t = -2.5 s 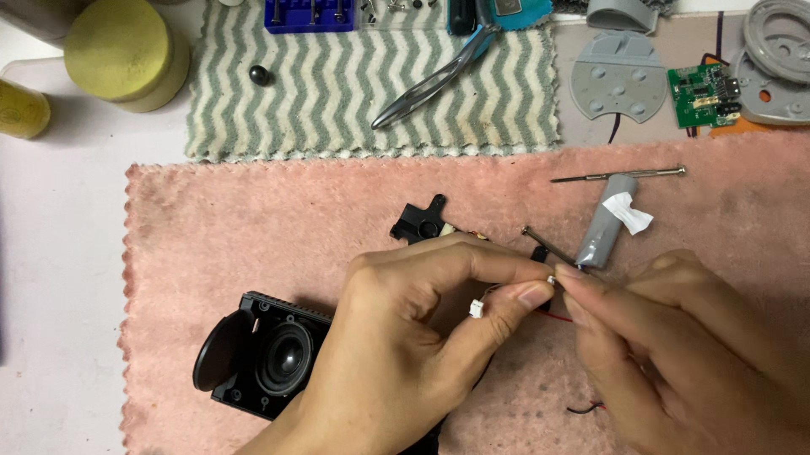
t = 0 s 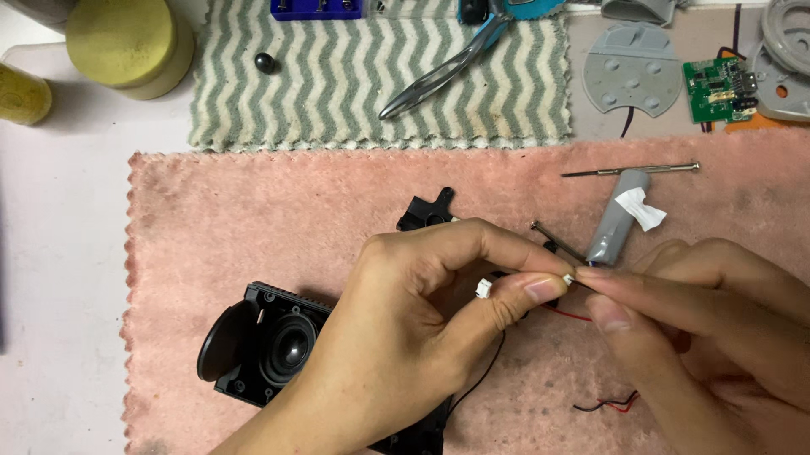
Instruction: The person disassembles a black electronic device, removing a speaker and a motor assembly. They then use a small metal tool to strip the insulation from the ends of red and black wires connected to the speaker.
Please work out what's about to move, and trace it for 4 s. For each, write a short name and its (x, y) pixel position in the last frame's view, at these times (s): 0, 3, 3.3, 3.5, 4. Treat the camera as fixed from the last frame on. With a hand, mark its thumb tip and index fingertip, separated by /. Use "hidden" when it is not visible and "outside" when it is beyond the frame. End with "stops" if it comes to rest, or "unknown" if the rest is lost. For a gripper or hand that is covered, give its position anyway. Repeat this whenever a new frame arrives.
white connector with red and yellow wires: (568, 278) (561, 271) (561, 273) (560, 274) (554, 263)
white connector with blue and white wires: (483, 289) (475, 286) (474, 293) (472, 296) (465, 287)
left hand: (554, 286)/(566, 277) (554, 279)/(561, 267) (554, 278)/(558, 269) (549, 278)/(556, 269) (547, 273)/(555, 255)

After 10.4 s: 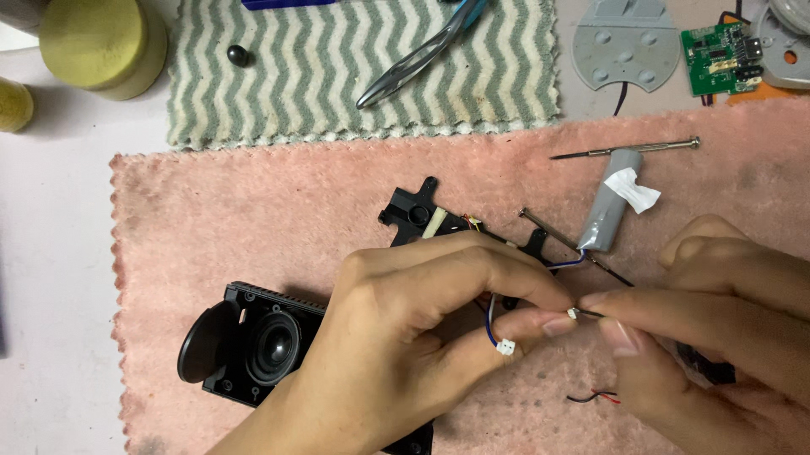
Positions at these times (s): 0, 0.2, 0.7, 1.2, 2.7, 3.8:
small metal precision screwdriver: (595, 315) (595, 318) (593, 326) hidden (635, 307) (677, 310)
white connector with red and yellow wires: (573, 312) (574, 316) (573, 326) (568, 315) (542, 256) (597, 268)
white connector with blue and white wires: (505, 346) (509, 353) (517, 364) (516, 357) (472, 268) (528, 279)
left hand: (557, 324)/(564, 306) (559, 329)/(569, 313) (551, 336)/(577, 322) (564, 322)/(576, 316) (525, 272)/(547, 257) (544, 319)/(510, 271)
right hand: (616, 310)/(593, 294) (617, 315)/(589, 300) (606, 318)/(580, 313) (592, 326)/(577, 310) (597, 295)/(591, 260) (626, 298)/(609, 247)

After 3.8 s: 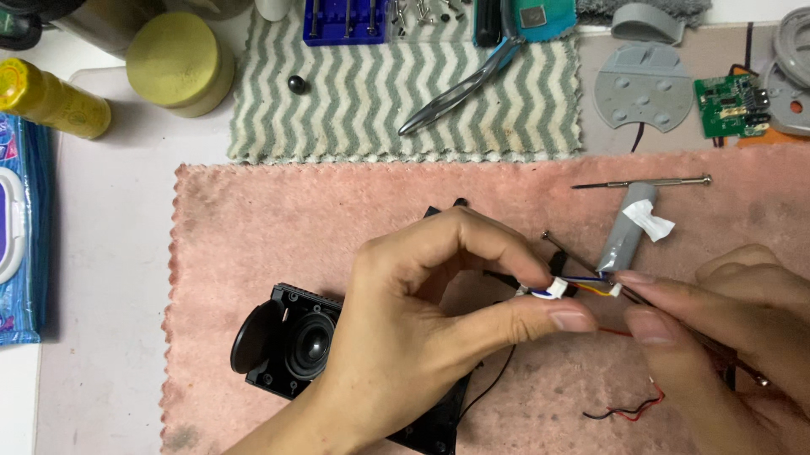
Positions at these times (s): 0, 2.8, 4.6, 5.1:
small metal precision screwdriver: (690, 331) (654, 324) hidden hidden
left hand: (571, 322)/(540, 281) (553, 293)/(567, 302) (558, 307)/(566, 312) (561, 312)/(568, 310)
right hand: (642, 318)/(627, 270) (598, 301)/(579, 279) unknown

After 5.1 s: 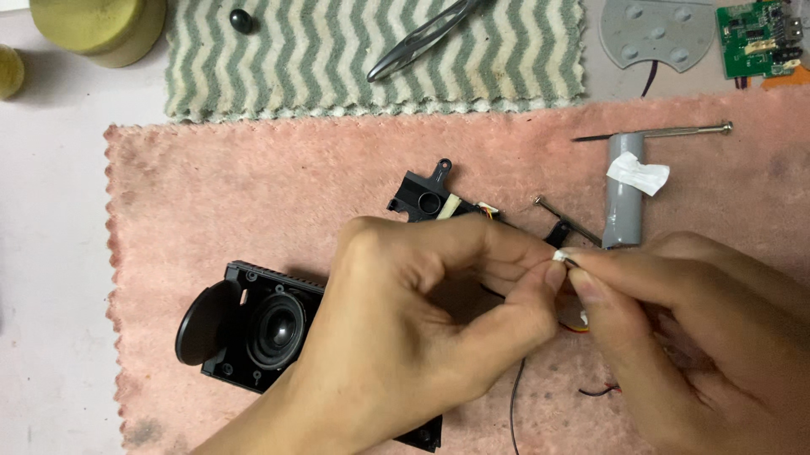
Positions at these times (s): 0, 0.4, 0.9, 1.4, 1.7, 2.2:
left hand: (565, 286)/(573, 283) (555, 266)/(566, 268) (558, 273)/(567, 276) (561, 280)/(568, 276) (551, 280)/(557, 282) (554, 286)/(570, 279)

